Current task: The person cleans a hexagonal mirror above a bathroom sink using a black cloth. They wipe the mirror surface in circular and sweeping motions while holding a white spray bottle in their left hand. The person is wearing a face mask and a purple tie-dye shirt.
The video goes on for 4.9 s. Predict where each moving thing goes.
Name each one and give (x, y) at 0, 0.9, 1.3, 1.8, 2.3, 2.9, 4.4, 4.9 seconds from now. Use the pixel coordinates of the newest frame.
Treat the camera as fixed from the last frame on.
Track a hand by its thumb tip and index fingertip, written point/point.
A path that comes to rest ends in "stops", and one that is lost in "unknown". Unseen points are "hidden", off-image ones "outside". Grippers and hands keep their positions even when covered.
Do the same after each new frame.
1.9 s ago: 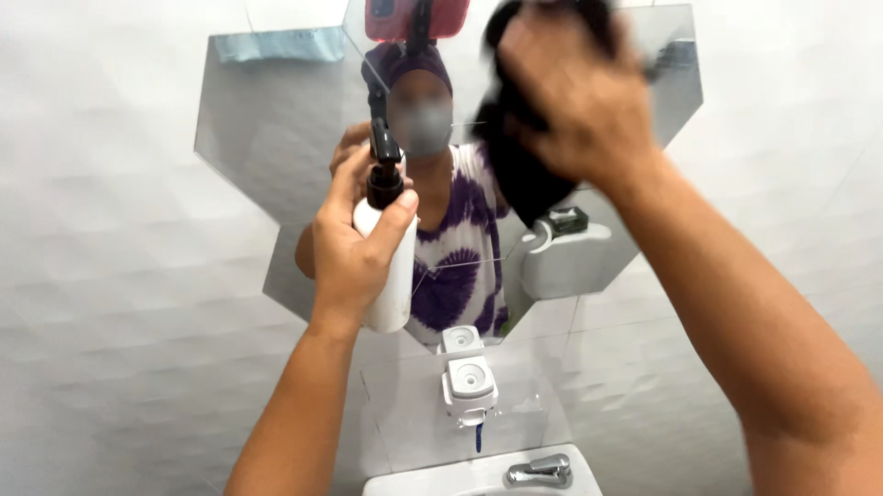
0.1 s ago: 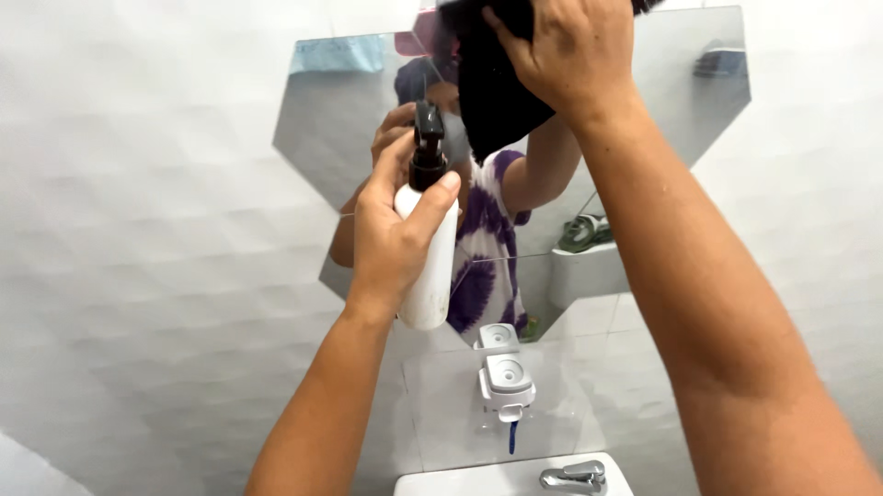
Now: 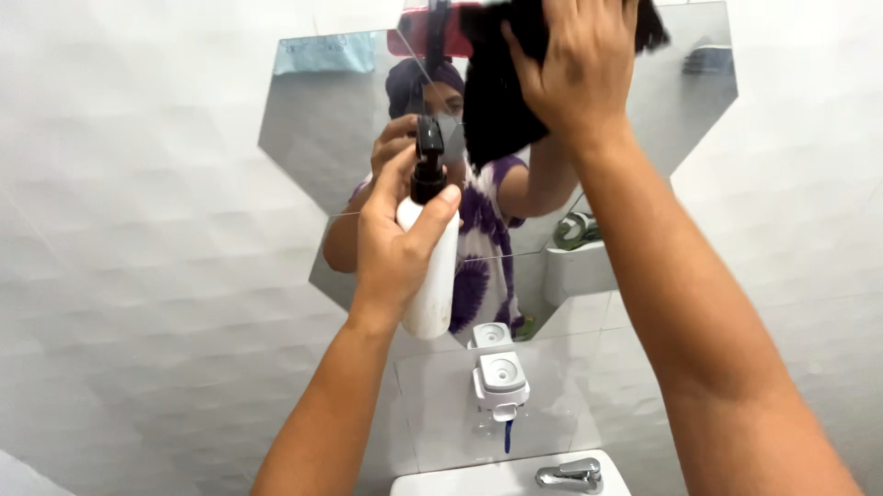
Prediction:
white spray bottle: (432, 248) (497, 324) (504, 355) (486, 369) (460, 390) (401, 418) (422, 442) (418, 475)
black cloth: (531, 62) (599, 190) (579, 280) (591, 242) (545, 227) (521, 263) (490, 312) (529, 321)
left hand: (452, 191)/(436, 144) (520, 286)/(505, 242) (524, 323)/(509, 281) (502, 338)/(486, 295) (471, 353)/(453, 313) (408, 381)/(393, 343) (432, 399)/(411, 363) (428, 429)/(399, 388)
right hand: (510, 31)/outside (563, 184)/(614, 134) (547, 282)/(567, 243) (555, 236)/(596, 199) (499, 236)/(536, 185) (488, 280)/(489, 239) (480, 325)/(445, 311) (525, 333)/(483, 339)

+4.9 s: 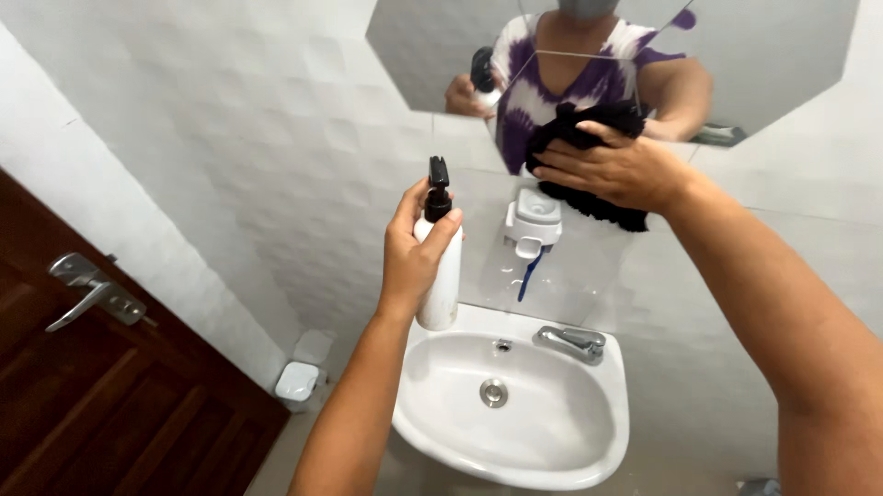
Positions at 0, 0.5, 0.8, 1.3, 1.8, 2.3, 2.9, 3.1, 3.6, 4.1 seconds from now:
white spray bottle: (439, 251) (414, 197) (402, 153) (427, 130) (431, 122) (408, 104) (377, 122) (373, 121) (349, 107) (355, 89)
black cloth: (590, 160) (515, 80) outside outside (606, 14) (504, 51) (472, 60) (497, 80) (454, 8) outside
left hand: (457, 214)/(441, 177) (435, 160)/(425, 124) (424, 115)/(420, 81) (454, 96)/(457, 55) (459, 84)/(457, 38) (430, 68)/(426, 21) (395, 83)/(393, 43) (391, 87)/(390, 47) (364, 65)/(360, 30) (373, 46)/(372, 9)
right hand: (581, 173)/(536, 165) (490, 86)/(467, 42) outside outside (557, 33)/outside (468, 63)/outside (455, 65)/(464, 6) (483, 78)/(485, 26) (422, 17)/outside outside

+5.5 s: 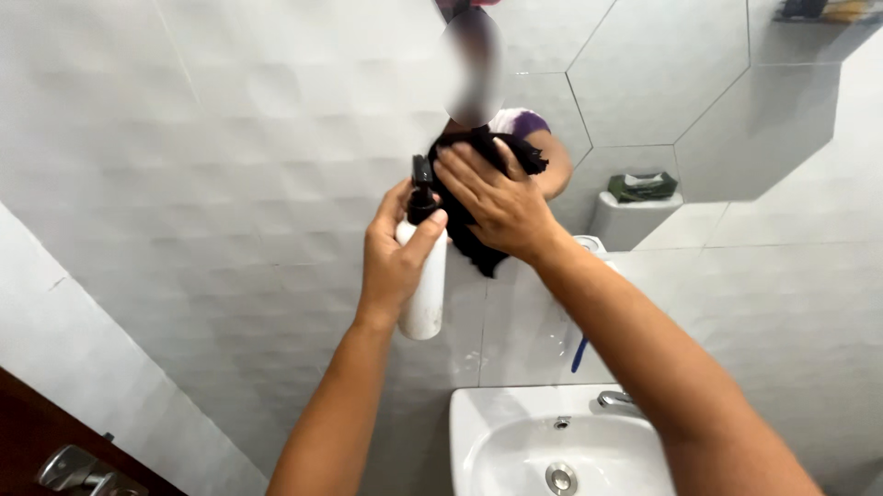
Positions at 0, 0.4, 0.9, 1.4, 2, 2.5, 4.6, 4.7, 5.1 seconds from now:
white spray bottle: (424, 255) (432, 178) (450, 143) (457, 112) (508, 159) (540, 179) (520, 50) (508, 75) (524, 156)
black cloth: (483, 193) (538, 38) (619, 68) (610, 76) (597, 86) (696, 88) hidden outside (621, 93)
left hand: (443, 213)/(427, 176) (458, 128)/(435, 88) (479, 88)/(455, 49) (488, 45)/(460, 2) (532, 107)/(512, 61) (569, 128)/(549, 83) outside (541, 15)/outside (549, 108)/(531, 57)
right hand: (465, 202)/(441, 162) (503, 44)/outside (579, 81)/outside unknown

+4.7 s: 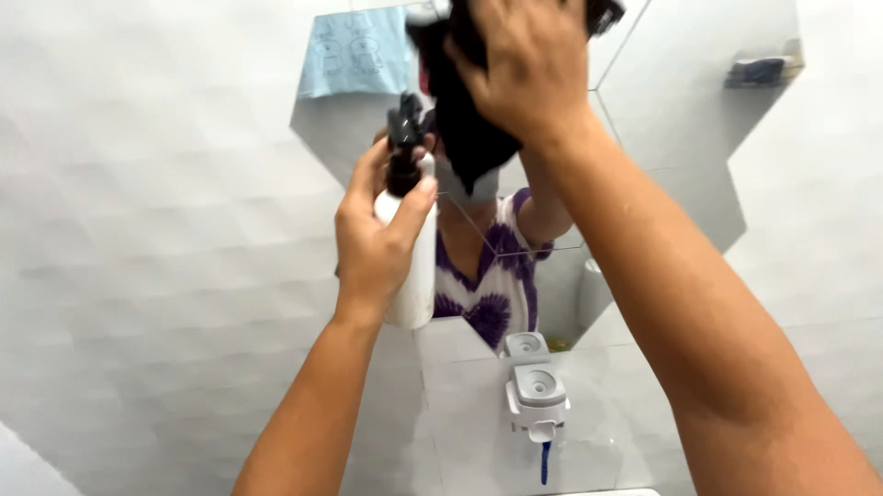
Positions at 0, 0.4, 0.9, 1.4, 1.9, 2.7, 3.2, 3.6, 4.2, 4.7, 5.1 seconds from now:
white spray bottle: (410, 227) (441, 288) (428, 336) (437, 358) (433, 392) (433, 396) (444, 401) (458, 407) (506, 385) (539, 383) (502, 376)
black cloth: (494, 76) (532, 224) (538, 181) (577, 264) (538, 301) (528, 273) (541, 305) (560, 328) (594, 308) (644, 255) (646, 271)
left hand: (430, 182)/(406, 129) (459, 246)/(440, 204) (446, 302)/(429, 261) (452, 324)/(435, 289) (446, 359)/(429, 322) (448, 363)/(432, 327) (460, 365)/(444, 330) (471, 369)/(454, 338) (522, 350)/(508, 317) (556, 348)/(537, 310) (514, 341)/(496, 305)
right hand: (462, 49)/outside (493, 235)/(497, 181) (489, 180)/(522, 120) (547, 277)/(536, 240) (535, 311)/(494, 289) (501, 282)/(484, 254) (539, 312)/(493, 305) (549, 336)/(515, 328) (568, 319)/(567, 278) (613, 242)/(666, 201) (621, 255)/(679, 221)

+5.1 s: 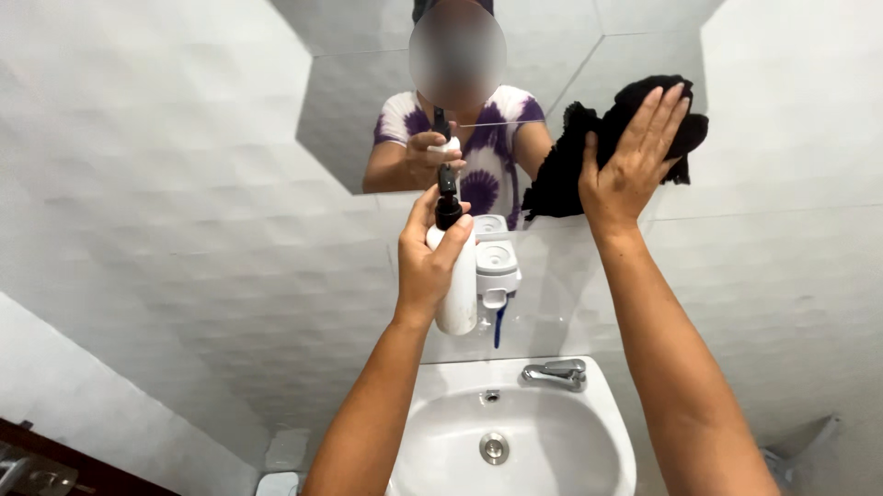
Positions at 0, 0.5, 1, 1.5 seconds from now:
white spray bottle: (454, 256) (390, 254) (426, 238) (371, 233)
black cloth: (614, 149) (463, 128) (574, 122) (452, 85)
left hand: (467, 220)/(451, 184) (398, 218)/(386, 181) (441, 202)/(429, 162) (383, 197)/(368, 157)
right hand: (591, 131)/(657, 90) (420, 129)/(458, 68) (536, 117)/(585, 55) (411, 88)/(446, 5)

